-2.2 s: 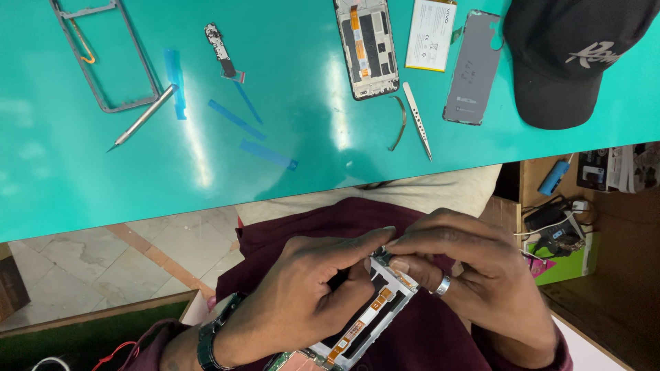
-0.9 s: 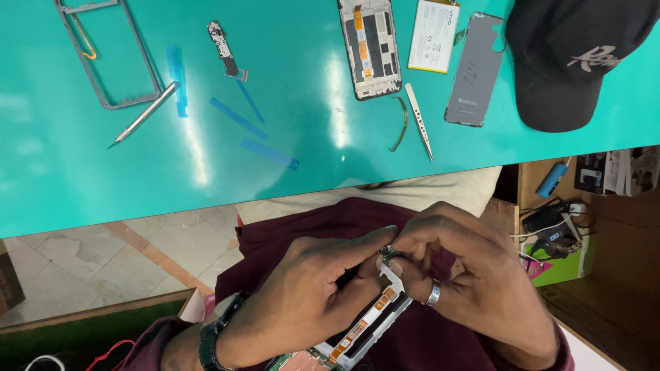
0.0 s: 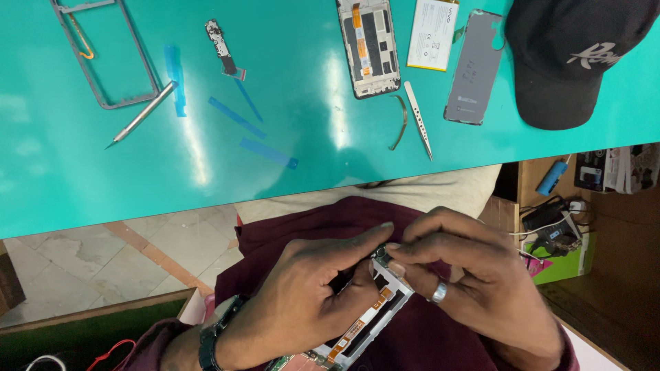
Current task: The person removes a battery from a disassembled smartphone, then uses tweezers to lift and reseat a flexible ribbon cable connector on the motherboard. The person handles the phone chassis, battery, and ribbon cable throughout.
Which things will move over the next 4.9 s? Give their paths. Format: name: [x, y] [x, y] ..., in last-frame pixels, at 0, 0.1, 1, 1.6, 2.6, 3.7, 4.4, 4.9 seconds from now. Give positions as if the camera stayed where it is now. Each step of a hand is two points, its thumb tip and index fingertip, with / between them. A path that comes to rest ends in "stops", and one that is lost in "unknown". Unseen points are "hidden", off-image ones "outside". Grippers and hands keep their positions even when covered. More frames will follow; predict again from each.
open smartphone chassis with circuit boards: [351, 319] [351, 319] [350, 319] [350, 318] [353, 322] [364, 321] stops
left hand: [376, 288]/[393, 221] [372, 287]/[388, 220] [377, 284]/[389, 235] [379, 285]/[391, 243] [378, 285]/[385, 262] [382, 302]/[378, 241] [378, 298]/[376, 266] [384, 298]/[383, 256]
right hand: [403, 277]/[399, 254] [409, 279]/[399, 251] [406, 293]/[408, 259] [405, 286]/[415, 269] [409, 290]/[416, 258] [405, 272]/[410, 242] [398, 270]/[405, 252] [421, 289]/[398, 267]

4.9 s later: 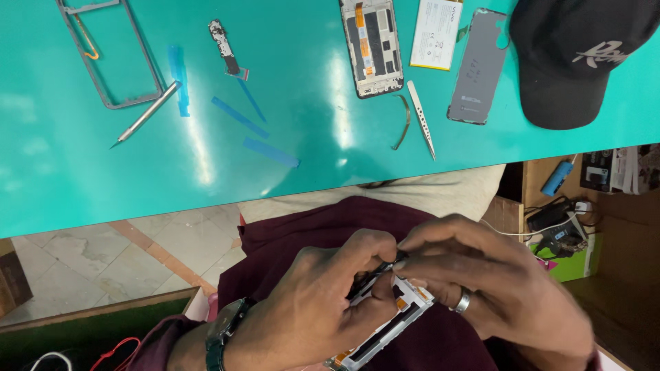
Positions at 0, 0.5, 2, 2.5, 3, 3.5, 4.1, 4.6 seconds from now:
perforated metal tweezers: [422, 118] [422, 118] [422, 118] [420, 119] [555, 219] [504, 307] [487, 332] [487, 329]
curved orange ribbon cable: [407, 123] [407, 123] [407, 123] [413, 120] [404, 147] stops
left hand: [387, 298]/[386, 256] [392, 295]/[384, 258] [387, 286]/[383, 255] [374, 275]/[390, 242] [374, 273]/[388, 238] [382, 275]/[391, 240] stops
right hand: [424, 290]/[401, 267] [439, 286]/[399, 273] [439, 266]/[406, 239] [423, 128]/[427, 103] [555, 240]/[565, 203] [450, 292]/[510, 290] [435, 310]/[495, 317] [437, 314]/[461, 303]

